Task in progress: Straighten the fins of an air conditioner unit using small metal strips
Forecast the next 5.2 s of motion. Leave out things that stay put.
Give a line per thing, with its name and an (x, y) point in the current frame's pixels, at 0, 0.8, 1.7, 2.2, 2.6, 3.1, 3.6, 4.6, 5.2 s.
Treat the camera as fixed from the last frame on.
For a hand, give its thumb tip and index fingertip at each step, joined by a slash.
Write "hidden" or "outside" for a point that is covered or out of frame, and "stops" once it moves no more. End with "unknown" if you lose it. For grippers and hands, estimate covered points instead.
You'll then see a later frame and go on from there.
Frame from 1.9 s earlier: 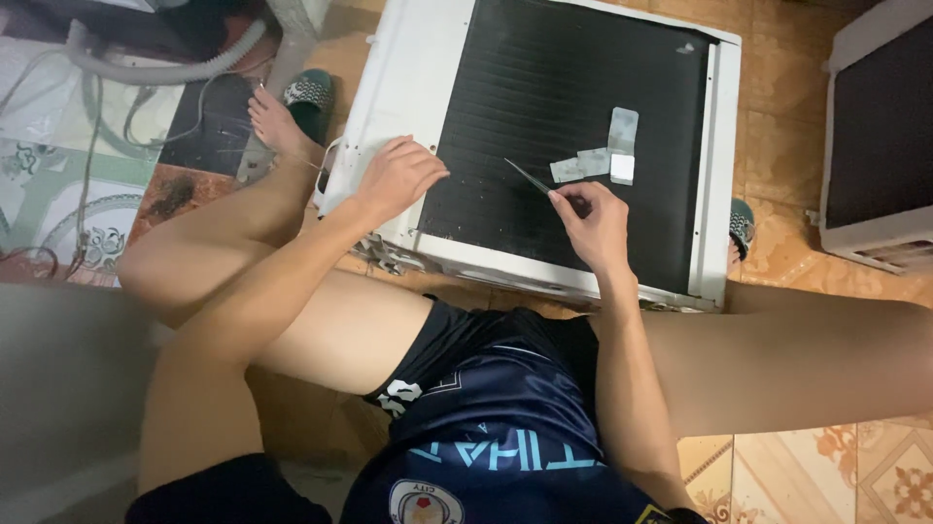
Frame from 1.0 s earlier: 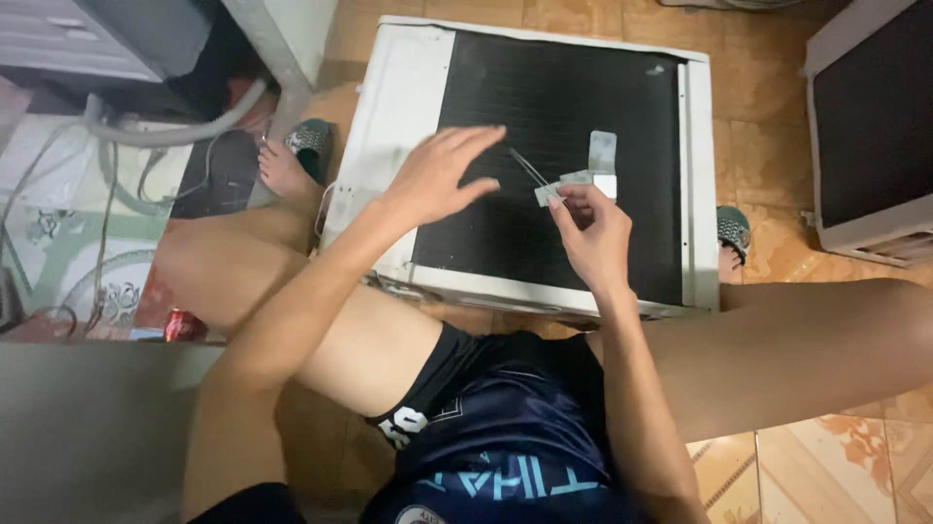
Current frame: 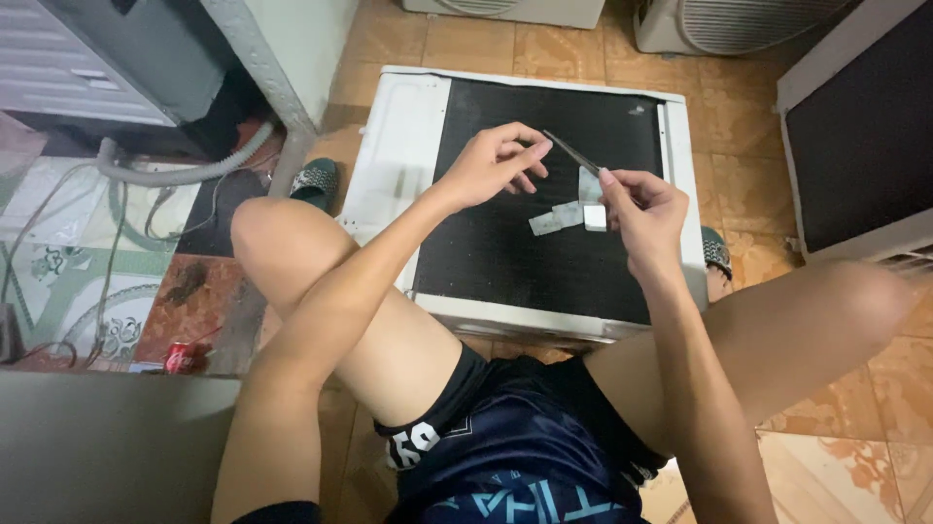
metal tweezers: (577, 156) (469, 150) (367, 186) stops
grey metal strip: (558, 218) (558, 218) (558, 218) (558, 218) (557, 212) (561, 211) (555, 212) (505, 45) (518, 76)
metal strip with shiny bent end: (592, 199) (592, 199) (592, 199) (592, 199) (593, 191) (587, 184) (587, 199) (654, 171) (652, 169)
left hand: (545, 147)/(544, 149) (475, 145)/(471, 135) (466, 168)/(455, 165) (548, 229)/(521, 194) (545, 227)/(530, 212) (546, 227)/(529, 207) (544, 215)/(536, 217) (494, 63)/(481, 38) (525, 88)/(522, 61)
right hand: (604, 177)/(605, 176) (558, 208)/(571, 194) (579, 217)/(614, 221) (581, 216)/(619, 222) (575, 215)/(606, 225) (596, 191)/(607, 193) (592, 176)/(604, 181) (635, 148)/(636, 167) (615, 158)/(664, 139)

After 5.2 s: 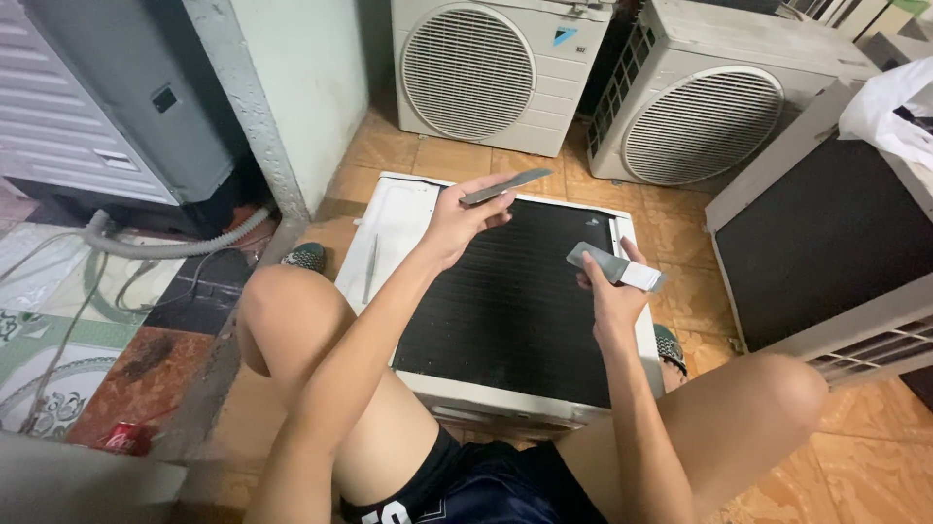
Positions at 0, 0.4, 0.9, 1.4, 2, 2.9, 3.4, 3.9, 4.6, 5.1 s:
grey metal strip: (506, 186) (494, 197) (496, 210) (512, 238) (480, 267) (493, 277) stops
metal strip with shiny bent end: (615, 266) (609, 263) (614, 268) (607, 257) (544, 276) (535, 280) (536, 283) (533, 283) stops
left hand: (516, 197)/(512, 176) (483, 170)/(475, 216) (511, 198)/(493, 210) (541, 243)/(533, 229) (501, 270)/(487, 285) (506, 289)/(496, 286) stops
right hand: (584, 255)/(622, 242) (587, 259)/(595, 253) (585, 256)/(593, 263) (576, 256)/(587, 260) (519, 288)/(522, 297) (514, 295)/(519, 300) (513, 298)/(519, 299) stops

